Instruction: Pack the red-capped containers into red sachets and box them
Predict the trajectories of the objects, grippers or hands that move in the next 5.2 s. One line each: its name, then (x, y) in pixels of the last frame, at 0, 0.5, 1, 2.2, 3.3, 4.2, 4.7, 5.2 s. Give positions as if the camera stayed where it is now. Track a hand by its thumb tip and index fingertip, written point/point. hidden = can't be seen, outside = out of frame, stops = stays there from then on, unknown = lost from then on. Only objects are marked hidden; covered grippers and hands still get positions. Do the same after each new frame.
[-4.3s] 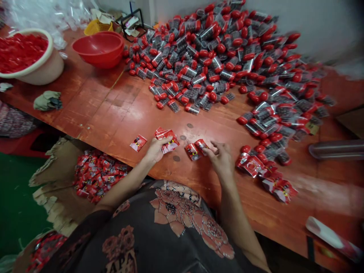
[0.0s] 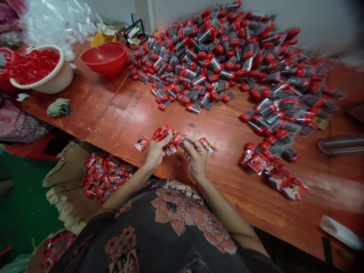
bunch of empty red sachets: (164, 139) (163, 139) (165, 138) (176, 144) (163, 133) (167, 130) (171, 132) (170, 138)
red-capped clear container: hidden hidden hidden hidden (187, 123) (185, 138) (187, 138) (188, 138)
red printed sachet: (172, 135) (172, 134) (172, 136) (200, 144) hidden (208, 144) stops
left hand: (172, 134)/(170, 133) (171, 135)/(170, 134) (176, 142)/(173, 139) (184, 141)/(182, 137) (167, 122)/(165, 126) (183, 136)/(176, 129) (186, 139)/(180, 136) (184, 138)/(179, 133)
right hand: (185, 143)/(184, 137) (185, 145)/(186, 137) (180, 147)/(180, 136) (203, 149)/(205, 147) (188, 124)/(185, 121) (187, 144)/(183, 134) (188, 146)/(189, 133) (191, 144)/(190, 134)

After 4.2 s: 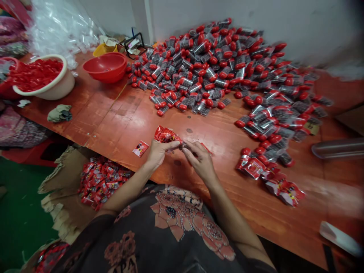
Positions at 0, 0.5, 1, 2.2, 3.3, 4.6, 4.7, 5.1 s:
bunch of empty red sachets: (166, 136) (169, 138) (168, 144) (173, 143) (164, 134) (161, 139) (162, 139) (165, 143)
red-capped clear container: hidden hidden hidden hidden hidden (185, 139) (185, 141) (188, 149)
red printed sachet: hidden (175, 137) (179, 136) (182, 140) (173, 131) hidden hidden hidden
left hand: (180, 141)/(173, 135) (183, 145)/(178, 142) (182, 144)/(177, 139) (185, 147)/(181, 145) (172, 130)/(170, 129) (167, 130)/(165, 131) (168, 130)/(166, 131) (173, 134)/(170, 135)
right hand: (184, 149)/(181, 139) (186, 152)/(186, 139) (188, 150)/(187, 140) (185, 152)/(187, 138) (177, 134)/(173, 127) (182, 140)/(184, 131) (182, 146)/(186, 136) (186, 149)/(190, 137)

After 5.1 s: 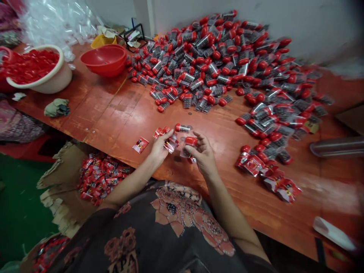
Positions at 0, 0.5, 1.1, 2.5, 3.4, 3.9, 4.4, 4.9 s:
left hand: (174, 130)/(171, 131) (178, 132)/(174, 133) (178, 133)/(175, 133) (177, 134)/(174, 135) (181, 138)/(176, 136) (182, 143)/(180, 140) stops
right hand: (187, 145)/(192, 133) (188, 143)/(189, 132) (186, 144)/(186, 133) (192, 146)/(193, 135) (185, 149)/(185, 142) (186, 149)/(185, 139) stops

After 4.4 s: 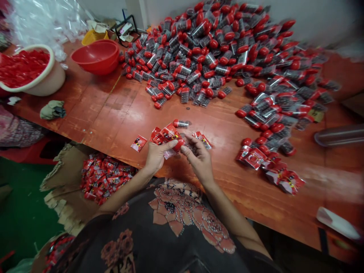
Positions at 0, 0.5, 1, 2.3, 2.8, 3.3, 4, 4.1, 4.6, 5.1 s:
bunch of empty red sachets: (163, 140) (164, 142) (163, 143) (167, 141) (169, 148) (166, 143) (159, 131) (156, 128) (157, 130) (159, 129)
red printed sachet: (171, 133) (171, 136) (170, 137) (174, 136) (184, 139) hidden hidden hidden hidden hidden
left hand: (178, 140)/(175, 136) (178, 141)/(176, 137) (177, 141)/(174, 137) (179, 143)/(175, 139) (177, 143)/(175, 139) (174, 138)/(172, 136) (165, 122)/(163, 122) (161, 120)/(160, 122) (161, 120)/(160, 121) (165, 121)/(163, 123)
right hand: (182, 147)/(184, 136) (184, 147)/(185, 136) (185, 147)/(183, 137) (180, 147)/(182, 136) (189, 146)/(189, 142) (176, 141)/(175, 137) (174, 119)/(174, 125) (177, 120)/(175, 122) (174, 126)/(173, 122) (179, 130)/(181, 124)

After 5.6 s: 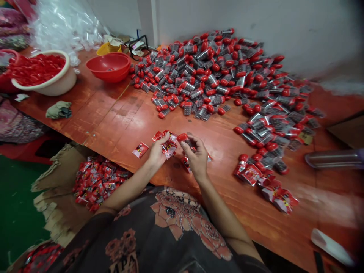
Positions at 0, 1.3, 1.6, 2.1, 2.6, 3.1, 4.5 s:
bunch of empty red sachets: (166, 142) (166, 142) (167, 143) (166, 144) (168, 143) (156, 143) (169, 147)
red-capped clear container: (186, 140) (185, 149) (186, 147) (184, 147) (184, 147) hidden hidden
red printed sachet: hidden hidden hidden (172, 141) (174, 140) (175, 150) (175, 146)
left hand: (170, 132)/(169, 135) (178, 141)/(173, 139) (179, 143)/(174, 139) (180, 147)/(177, 143) (180, 148)/(177, 143) (170, 141)/(166, 139) (181, 152)/(176, 150)
right hand: (183, 143)/(186, 137) (182, 152)/(180, 142) (182, 152)/(183, 140) (183, 152)/(182, 141) (183, 154)/(185, 142) (186, 156)/(185, 145) (182, 159)/(182, 149)

